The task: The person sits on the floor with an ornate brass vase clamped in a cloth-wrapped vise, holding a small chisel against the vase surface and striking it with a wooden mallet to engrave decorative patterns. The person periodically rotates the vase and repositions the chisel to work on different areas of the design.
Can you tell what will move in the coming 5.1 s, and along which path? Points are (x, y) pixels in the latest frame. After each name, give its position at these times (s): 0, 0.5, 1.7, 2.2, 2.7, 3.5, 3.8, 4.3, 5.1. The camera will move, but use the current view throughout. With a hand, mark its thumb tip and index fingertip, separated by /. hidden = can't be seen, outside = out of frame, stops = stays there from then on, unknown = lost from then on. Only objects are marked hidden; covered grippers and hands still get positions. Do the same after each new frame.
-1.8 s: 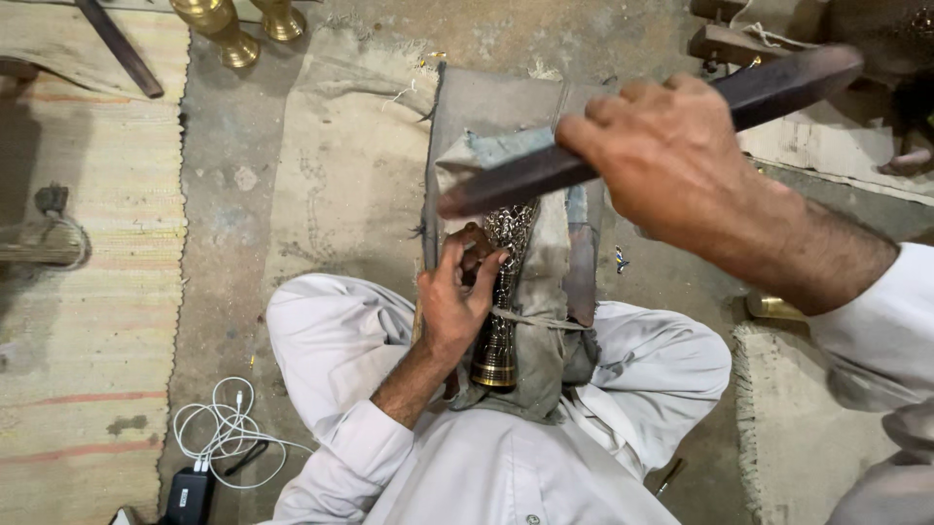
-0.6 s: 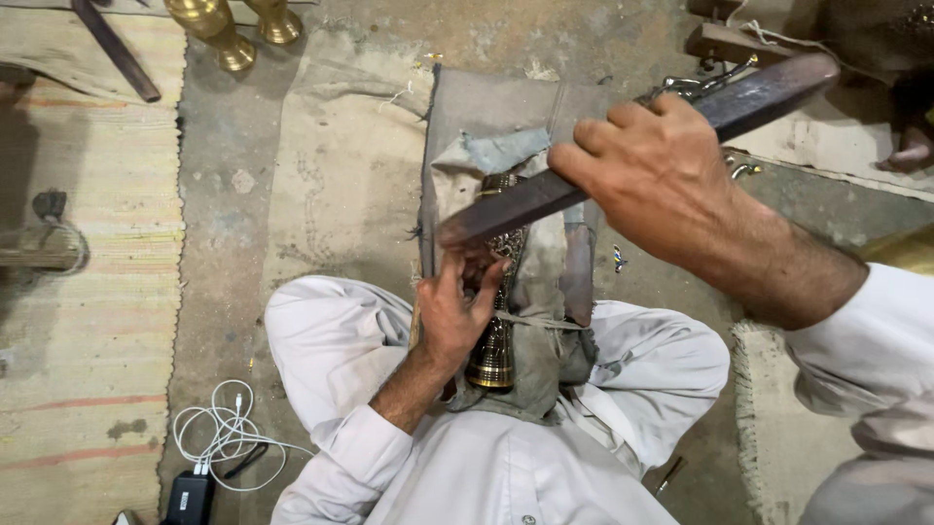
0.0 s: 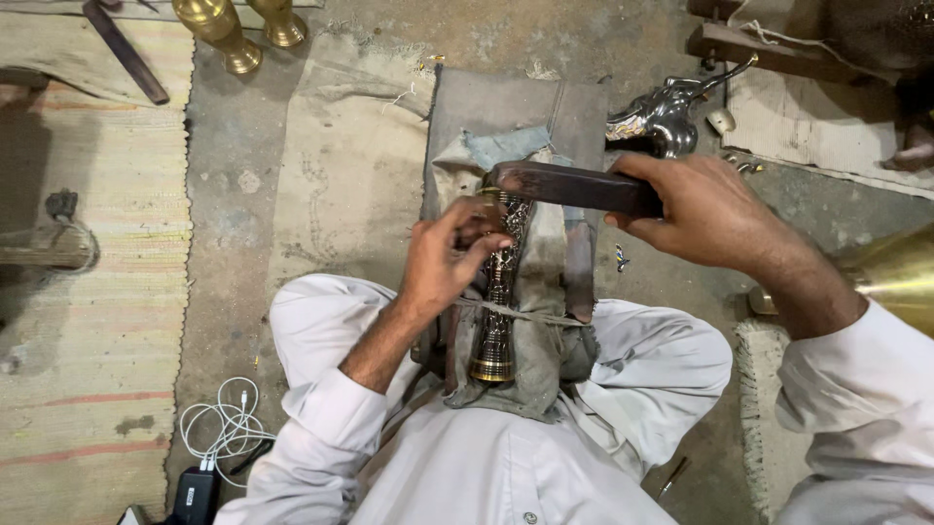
dark wooden mallet stick: (620, 194) (643, 176) (644, 166) (662, 155) (675, 150) (665, 181) (660, 179) (659, 175) (667, 158)
small brown chisel: (492, 214) (503, 223) (508, 219) (510, 220) stops
left hand: (500, 237)/(492, 203) (512, 244)/(505, 204) (519, 246)/(508, 207) (519, 245)/(511, 203) (519, 241)/(510, 202) stops
right hand: (616, 225)/(614, 182) (641, 194)/(639, 156) (632, 191)/(638, 158) (632, 187)/(649, 159) (649, 173)/(674, 147) (657, 201)/(647, 165) (653, 198)/(639, 160) (653, 189)/(639, 159) (653, 173)/(663, 148)

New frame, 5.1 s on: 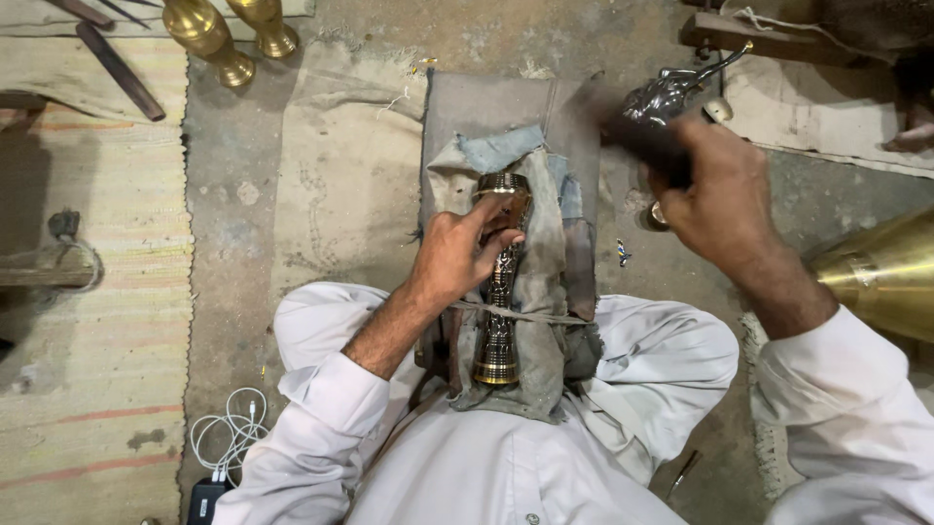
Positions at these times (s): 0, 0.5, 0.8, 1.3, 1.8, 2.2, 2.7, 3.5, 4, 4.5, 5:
dark wooden mallet stick: (664, 152) (620, 266) (610, 303) (627, 292) (656, 282) (659, 276) (661, 279) (635, 286) (623, 274) (662, 253) (671, 254)
small brown chisel: (511, 213) (494, 206) (551, 232) (556, 239) (557, 239) (558, 241) (558, 244) (542, 223) (532, 242) stops
left hand: (518, 236)/(507, 197) (501, 232)/(504, 190) (536, 256)/(561, 219) (535, 259)/(561, 226) (535, 259)/(561, 226) (535, 259)/(565, 226) (535, 262)/(569, 231) (529, 248)/(547, 215) (520, 262)/(540, 236) (522, 258)/(542, 232) (507, 259)/(543, 235)
right hand: (650, 167)/(659, 141) (591, 287)/(595, 265) (580, 318)/(586, 296) (613, 296)/(634, 277) (627, 286)/(647, 270) (623, 280)/(643, 269) (621, 283)/(642, 271) (604, 303)/(618, 285) (600, 286)/(620, 264) (655, 264)/(660, 225) (662, 264)/(671, 226)

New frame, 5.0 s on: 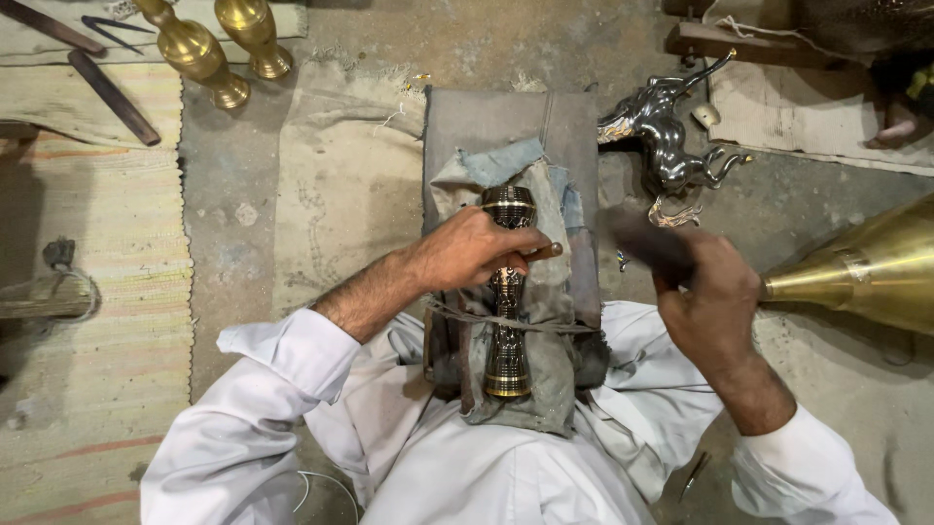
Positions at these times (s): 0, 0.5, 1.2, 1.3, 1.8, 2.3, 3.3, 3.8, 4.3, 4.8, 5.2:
dark wooden mallet stick: (671, 258) (675, 268) (686, 279) (682, 272) (691, 293) (616, 301) (602, 263) (619, 215) (655, 159) (651, 144) (653, 137)
small brown chisel: (539, 254) (537, 257) (540, 253) (546, 252) (539, 248) (479, 194) (498, 183) (510, 190) stops
left hand: (508, 269)/(544, 245) (508, 270)/(547, 245) (523, 269)/(551, 247) (530, 268)/(552, 243) (529, 264)/(550, 237) (490, 216)/(486, 182) (506, 204)/(499, 167) (516, 215)/(510, 177) stops
right hand: (662, 268)/(670, 231) (670, 277)/(663, 245) (676, 293)/(669, 256) (677, 279)/(681, 252) (676, 299)/(663, 271) (604, 299)/(590, 279) (582, 287)/(577, 269) (602, 240)/(618, 215) (651, 170)/(639, 141) (655, 162)/(650, 127) (649, 157)/(653, 124)

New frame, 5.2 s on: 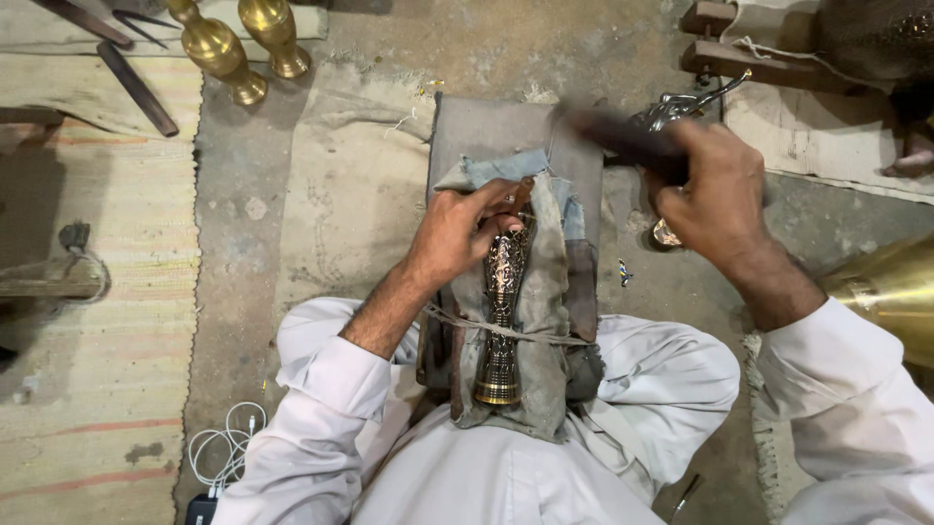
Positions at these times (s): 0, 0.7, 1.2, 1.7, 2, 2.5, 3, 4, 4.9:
dark wooden mallet stick: (660, 153) (677, 174) (667, 160) (669, 139) (690, 132) (669, 153) (678, 185) (682, 173) (696, 193)
right hand: (655, 173)/(660, 141) (669, 187)/(663, 158) (670, 178)/(659, 144) (653, 153)/(676, 138) (666, 161)/(693, 145) (662, 178)/(674, 148) (678, 204)/(667, 169) (679, 187)/(670, 152) (680, 212)/(669, 174)

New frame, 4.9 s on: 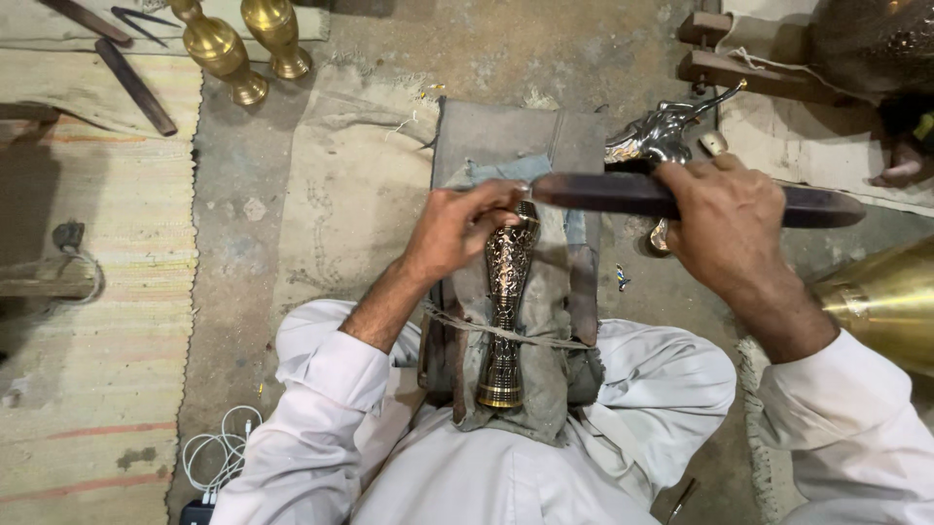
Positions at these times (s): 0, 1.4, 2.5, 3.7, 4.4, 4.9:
dark wooden mallet stick: (695, 200) (668, 195) (695, 209) (662, 176) (638, 186) (646, 143)
small brown chisel: (518, 201) (536, 202) (534, 203) (526, 193) (499, 205) (496, 209)
left hand: (507, 215)/(518, 181) (529, 224)/(541, 190) (523, 224)/(538, 190) (522, 216)/(528, 180) (513, 217)/(499, 187) (518, 217)/(495, 194)
right hand: (679, 219)/(668, 181) (670, 208)/(668, 171) (690, 218)/(688, 185) (642, 195)/(660, 158) (634, 208)/(632, 168) (635, 155)/(629, 114)

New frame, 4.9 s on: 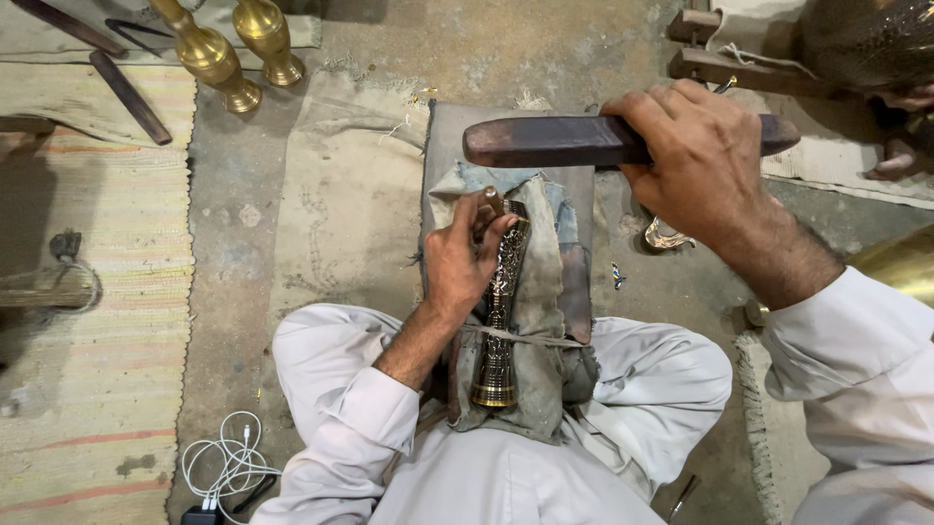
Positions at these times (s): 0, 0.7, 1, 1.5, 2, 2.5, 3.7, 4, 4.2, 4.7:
dark wooden mallet stick: (635, 140) (647, 129) (669, 138) (688, 135) (673, 138) (652, 134) (677, 155) (664, 139) (671, 148) (663, 135)
small brown chisel: (489, 210) (493, 205) (494, 204) (495, 202) (497, 204) (500, 200) (509, 201) (512, 199) stops
left hand: (511, 218)/(488, 195) (508, 216)/(488, 190) (508, 216)/(490, 192) (507, 214)/(491, 190) (511, 217)/(495, 190) (512, 216)/(493, 188) (518, 219)/(506, 188) stops
right hand: (625, 153)/(617, 112) (632, 140)/(626, 105) (639, 153)/(625, 120) (652, 139)/(635, 120) (651, 148)/(635, 125) (639, 145)/(629, 120) (662, 169)/(637, 135) (654, 157)/(645, 118) (664, 165)/(645, 131) (656, 154)/(664, 127)

